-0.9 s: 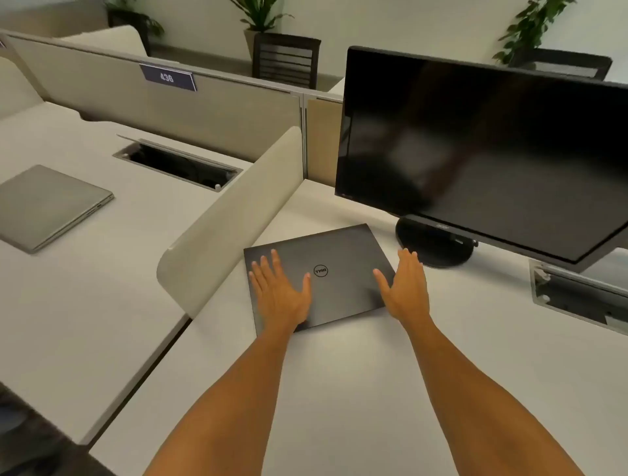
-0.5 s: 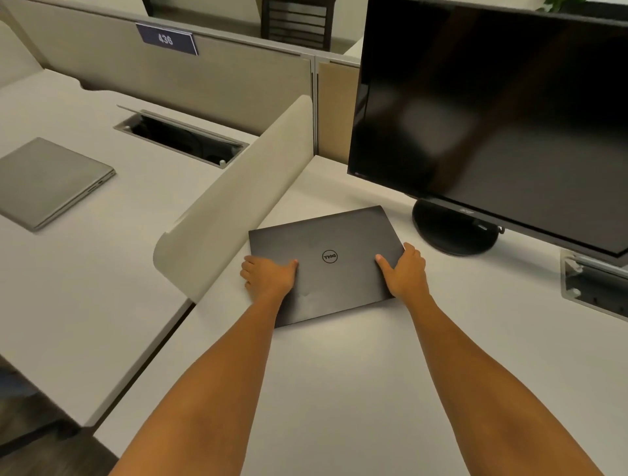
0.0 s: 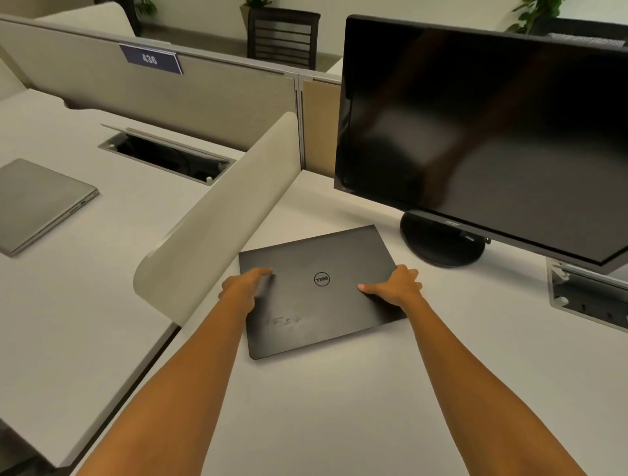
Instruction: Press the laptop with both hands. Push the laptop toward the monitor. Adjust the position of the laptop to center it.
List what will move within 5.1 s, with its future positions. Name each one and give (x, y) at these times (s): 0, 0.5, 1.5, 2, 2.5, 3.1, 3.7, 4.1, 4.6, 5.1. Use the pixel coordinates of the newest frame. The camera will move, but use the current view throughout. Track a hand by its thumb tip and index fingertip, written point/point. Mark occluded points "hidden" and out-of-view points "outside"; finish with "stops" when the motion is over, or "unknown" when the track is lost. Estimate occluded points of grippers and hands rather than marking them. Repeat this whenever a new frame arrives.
dark gray Dell laptop: (323, 289) (358, 344) (439, 412) (441, 414) (440, 418) (440, 413) (437, 412) (437, 411) (440, 420) (441, 419)
left hand: (275, 270)/(241, 285) (311, 314)/(262, 321) (388, 381)/(329, 365) (405, 404)/(331, 371) outside/(362, 378) outside/(381, 378) outside/(383, 361) (374, 468)/(382, 354) outside/(375, 363) (390, 474)/(376, 369)
right hand: (360, 287)/(397, 273) (402, 350)/(441, 320) (495, 419)/(543, 390) (492, 406)/(551, 399) (500, 415)/(545, 398) (499, 418)/(534, 395) (494, 439)/(542, 426) (490, 447)/(542, 438) outside/(525, 453) outside/(528, 460)

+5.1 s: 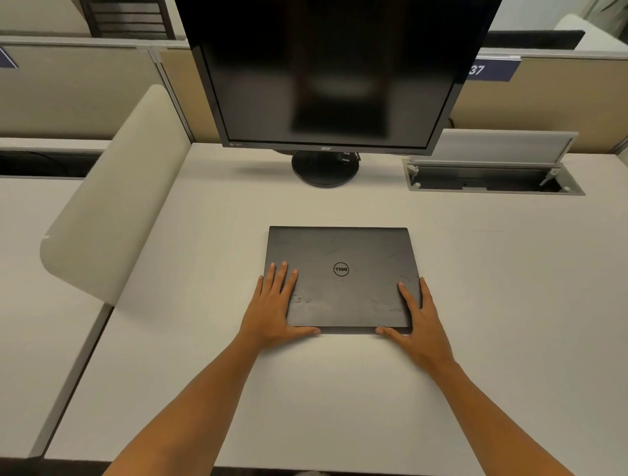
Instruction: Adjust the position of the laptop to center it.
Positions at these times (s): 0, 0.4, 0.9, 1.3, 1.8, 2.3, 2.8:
left hand: (320, 327)/(294, 269) (314, 319)/(289, 263) (315, 320)/(289, 263) (307, 286)/(262, 257) (315, 301)/(269, 267) stops
right hand: (378, 326)/(402, 281) (373, 319)/(396, 276) (373, 319)/(394, 274) (386, 280)/(415, 260) (397, 294)/(425, 269) (403, 296)/(428, 274) (404, 298)/(428, 275)

